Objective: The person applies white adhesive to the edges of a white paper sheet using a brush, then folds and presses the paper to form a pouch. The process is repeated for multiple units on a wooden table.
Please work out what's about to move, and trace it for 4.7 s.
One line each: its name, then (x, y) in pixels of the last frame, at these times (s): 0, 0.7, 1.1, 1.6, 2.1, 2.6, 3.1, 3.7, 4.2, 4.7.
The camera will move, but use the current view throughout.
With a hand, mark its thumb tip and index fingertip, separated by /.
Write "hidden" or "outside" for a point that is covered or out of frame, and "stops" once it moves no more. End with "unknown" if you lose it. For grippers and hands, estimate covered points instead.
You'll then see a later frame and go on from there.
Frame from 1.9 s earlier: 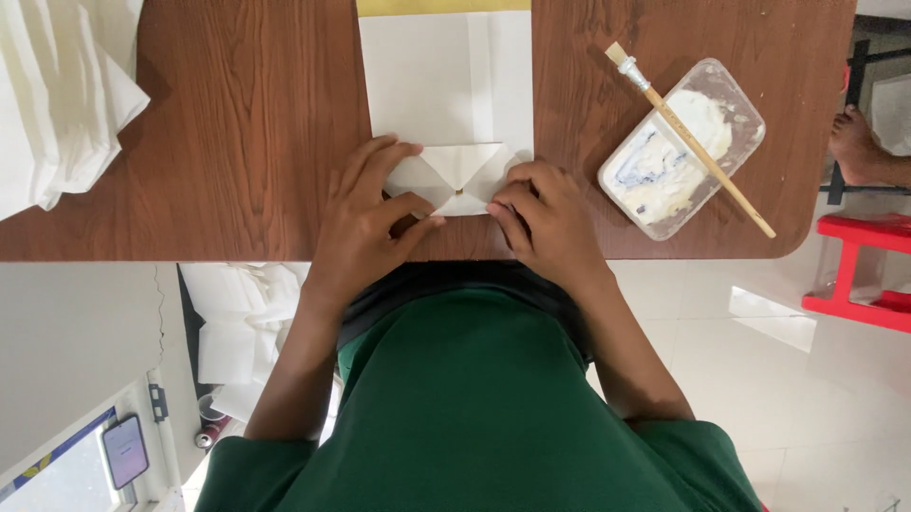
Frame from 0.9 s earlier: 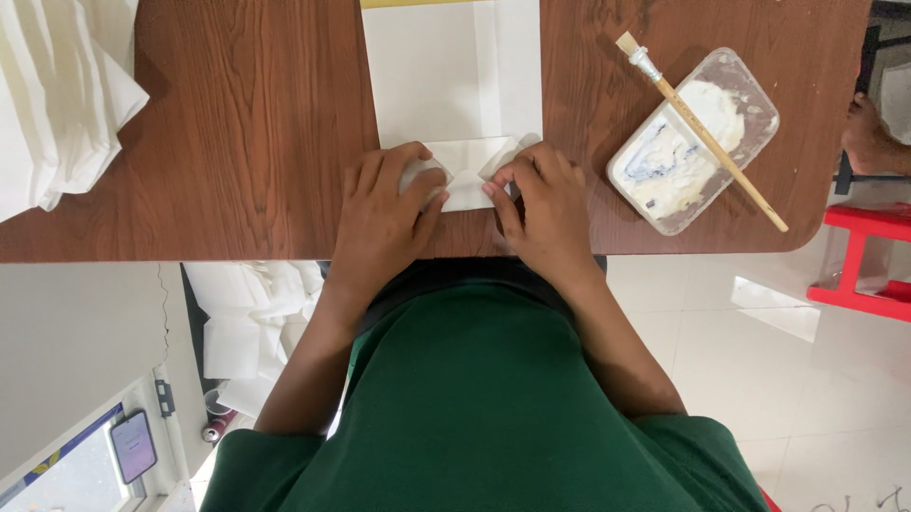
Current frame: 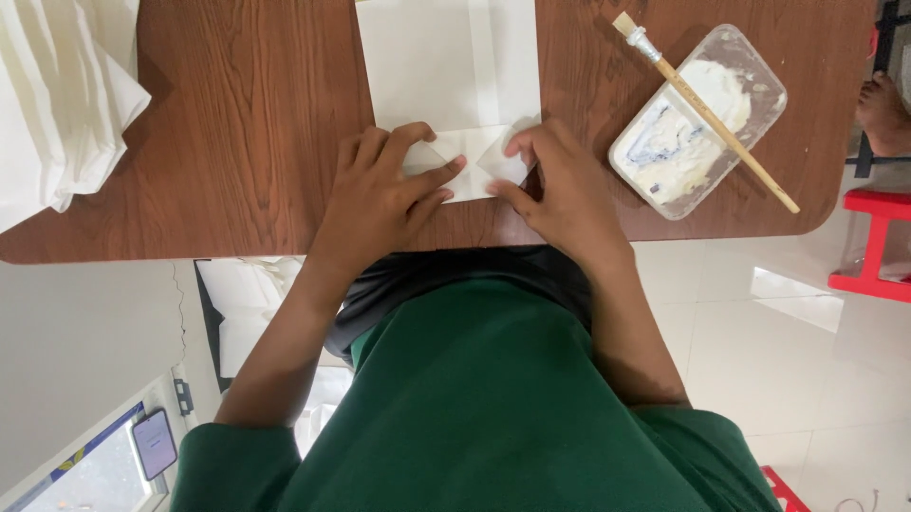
white paper pouch: (451, 90) (451, 91) (466, 112) (465, 111) (465, 109) (500, 131) (456, 164) (454, 169) (701, 106) (561, 87)
yellow cardboard template: outside outside outside outside outside outside outside (267, 11) (312, 37) (469, 93)
left hand: (451, 187)/(450, 173) (453, 188)/(439, 129) (459, 213)/(458, 199) (451, 217)/(456, 213) (452, 217)/(453, 217) (323, 168)/(314, 119) (298, 78)/(302, 47) (246, 63)/(256, 59) (229, 39)/(234, 35) (395, 156)/(374, 69)
right hand: (491, 186)/(512, 156) (474, 162)/(491, 127) (520, 188)/(510, 184) (521, 183)/(553, 145) (489, 216)/(521, 175) (572, 222)/(582, 188) (526, 264)/(520, 254) (541, 259)/(522, 261) (679, 241)/(661, 217) (575, 234)/(568, 222)

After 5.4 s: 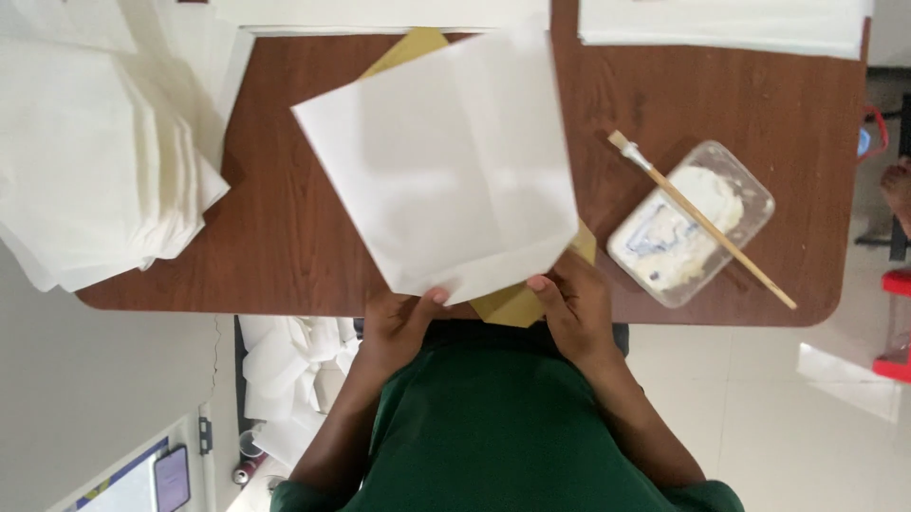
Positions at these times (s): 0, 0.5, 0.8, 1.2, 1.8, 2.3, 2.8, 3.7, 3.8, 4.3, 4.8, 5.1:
white paper pouch: (455, 168) (56, 162) (83, 167) (68, 183) stops
yellow cardboard template: (505, 302) (505, 302) (505, 302) (505, 302) (505, 302) (505, 302) (505, 302) (505, 302) (505, 302) (532, 200) (525, 208) (560, 209)
white paper sheet: hidden outside outside outside outside outside outside outside outside (357, 279) (352, 295) (364, 286)
left hand: (454, 291)/(448, 293) (96, 257)/(158, 292) (116, 239)/(141, 293) (129, 263)/(259, 257) (375, 60)/(359, 3) outside/(343, 4) outside/(317, 24) (353, 4)/(317, 44) (387, 69)/(307, 105) (385, 339)/(384, 357) (394, 356)/(386, 313) (382, 331)/(384, 312)
right hand: (545, 273)/(535, 275) (505, 243)/(512, 232) (530, 247)/(532, 231) (545, 262)/(552, 244) (544, 262)/(552, 254) (551, 260)/(555, 257) (554, 257)/(552, 254) (551, 269)/(549, 265) (552, 279)/(554, 282) (565, 330)/(553, 304) (590, 340)/(584, 320) (637, 337)/(645, 320)

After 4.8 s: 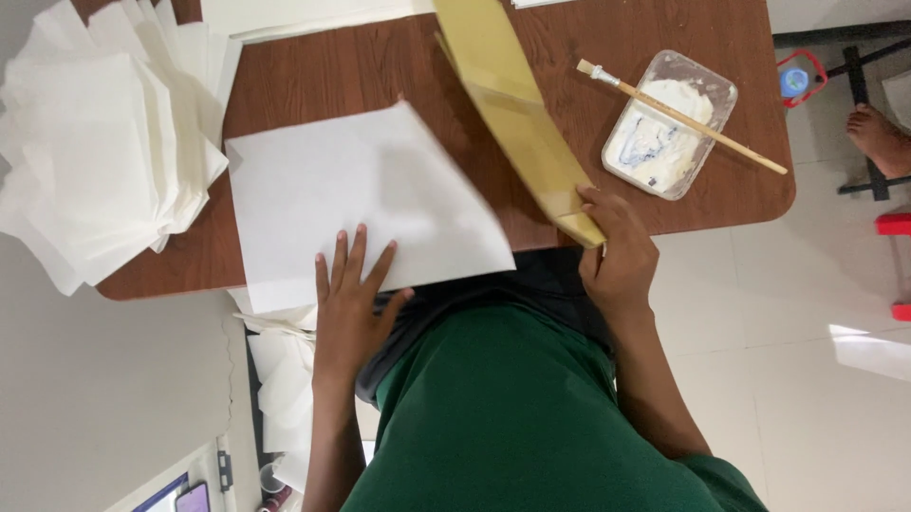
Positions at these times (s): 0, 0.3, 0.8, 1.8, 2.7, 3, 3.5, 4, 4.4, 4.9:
yellow cardboard template: (510, 102) (541, 104) (455, 55) (454, 52) (449, 45) stops
white paper sheet: (363, 206) (373, 203) (427, 161) (394, 127) stops
left hand: (409, 289)/(396, 243) (394, 268)/(394, 247) (441, 213)/(423, 163) (411, 175)/(377, 135) (414, 175)/(379, 137) (414, 174)/(379, 137) (401, 172)/(377, 137) stops
right hand: (591, 218)/(582, 205) (634, 210)/(638, 191) (525, 230)/(513, 186) (497, 190)/(484, 173) (493, 201)/(484, 171) (493, 203)/(482, 175) stops

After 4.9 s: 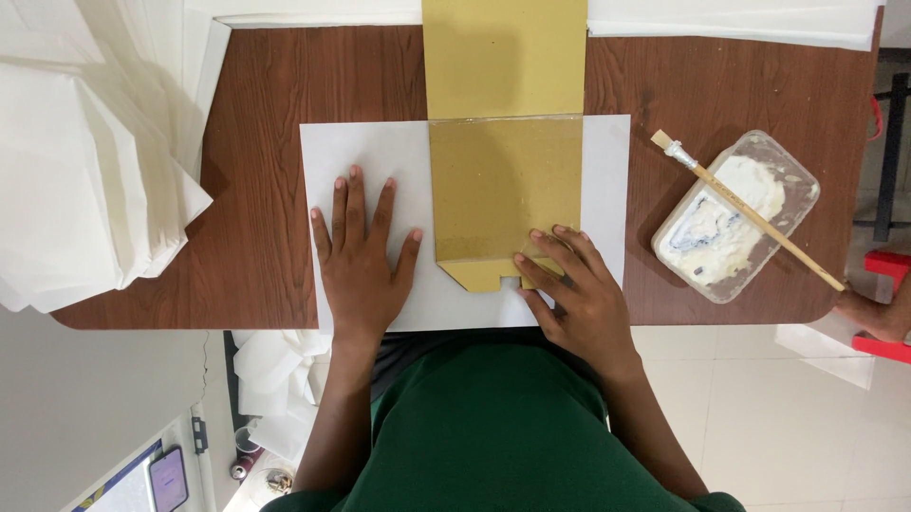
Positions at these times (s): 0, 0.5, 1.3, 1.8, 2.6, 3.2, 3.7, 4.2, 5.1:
white paper sheet: (426, 222) (426, 222) (423, 225) (471, 223) (499, 206) (511, 233) stops
left hand: (418, 229)/(392, 184) (419, 229)/(388, 183) (342, 331)/(355, 349) (507, 346)/(495, 347) (512, 285)/(511, 255) (518, 296)/(525, 196) (522, 291)/(527, 194) (487, 221)/(510, 181) (509, 222)/(510, 181)
right hand: (520, 285)/(513, 260) (519, 287)/(513, 263) (526, 293)/(519, 269) (523, 293)/(531, 240) (526, 297)/(521, 260) (574, 284)/(554, 237) (571, 281)/(547, 243) (569, 298)/(547, 294) (552, 279)/(539, 261)

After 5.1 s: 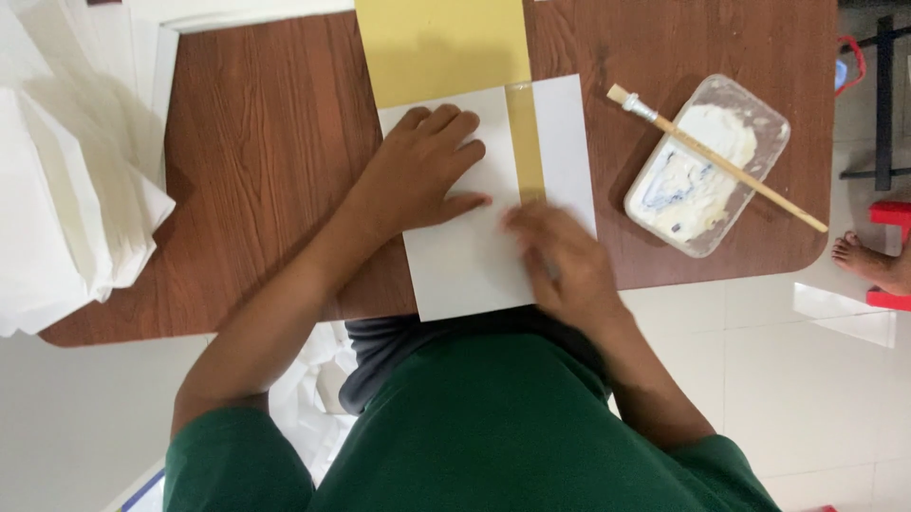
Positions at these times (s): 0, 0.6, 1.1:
white paper sheet: (487, 220) (487, 220) (483, 199)
left hand: (477, 198)/(472, 155) (498, 221)/(509, 128) (496, 216)/(507, 130)
right hand: (521, 247)/(504, 230) (546, 198)/(562, 153) (534, 212)/(593, 139)

